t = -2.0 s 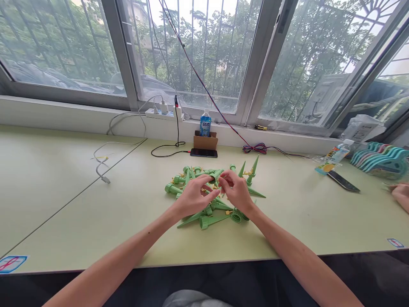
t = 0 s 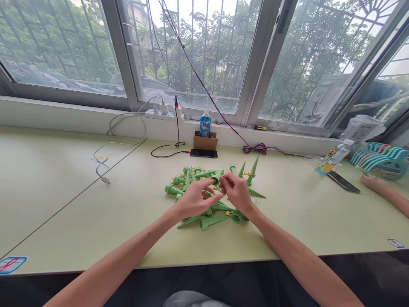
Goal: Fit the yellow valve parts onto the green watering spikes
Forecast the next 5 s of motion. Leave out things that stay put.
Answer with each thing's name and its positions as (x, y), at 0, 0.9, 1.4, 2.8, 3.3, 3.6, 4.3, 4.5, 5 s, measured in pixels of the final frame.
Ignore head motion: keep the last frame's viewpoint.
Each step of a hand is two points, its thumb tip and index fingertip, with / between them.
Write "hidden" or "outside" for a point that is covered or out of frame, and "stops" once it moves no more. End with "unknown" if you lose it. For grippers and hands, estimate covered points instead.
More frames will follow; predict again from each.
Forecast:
yellow valve part: (221, 187) (221, 187) (217, 185) (217, 186) (217, 186) (214, 185) stops
left hand: (223, 194)/(219, 194) (222, 192)/(218, 187) (214, 186)/(211, 192) (214, 183)/(206, 192) (213, 183)/(207, 191) stops
right hand: (220, 178)/(220, 183) (222, 176)/(221, 181) (219, 179)/(217, 185) (218, 181)/(217, 188) (218, 182)/(217, 188) (216, 185)/(215, 188) stops

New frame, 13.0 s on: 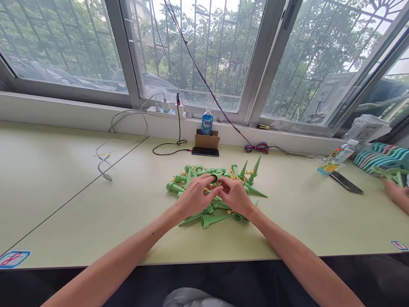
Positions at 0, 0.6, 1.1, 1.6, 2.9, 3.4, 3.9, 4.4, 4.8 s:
right hand: (216, 188)/(219, 190) (218, 190)/(221, 192) (219, 190)/(221, 192) (219, 186)/(221, 193) (220, 183)/(223, 193) (219, 180)/(222, 191) stops

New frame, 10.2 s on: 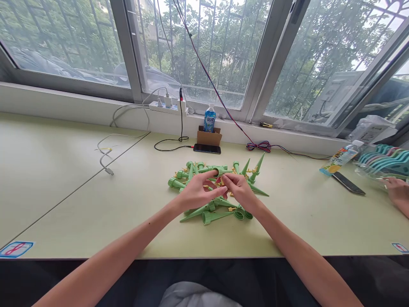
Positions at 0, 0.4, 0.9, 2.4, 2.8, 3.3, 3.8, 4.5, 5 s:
green watering spike: (220, 171) (221, 171) (224, 170) (227, 170) (228, 170) (229, 171) (230, 172) (229, 181) (230, 187)
yellow valve part: (222, 180) (223, 180) (224, 178) (225, 180) (226, 180) (223, 180) (224, 181) (225, 187) (225, 192)
left hand: (228, 188)/(223, 187) (227, 189)/(227, 183) (228, 187)/(227, 182) (226, 184)/(233, 175) (226, 185)/(232, 180) (218, 173)/(221, 177) (217, 175)/(219, 180) (224, 182)/(227, 184) (224, 189)/(228, 190)
right hand: (221, 176)/(222, 187) (223, 175)/(222, 185) (222, 173)/(219, 183) (227, 175)/(225, 187) (229, 175)/(227, 189) (225, 176)/(223, 186) (226, 176)/(222, 187) (224, 182)/(226, 193) (222, 185)/(229, 197)

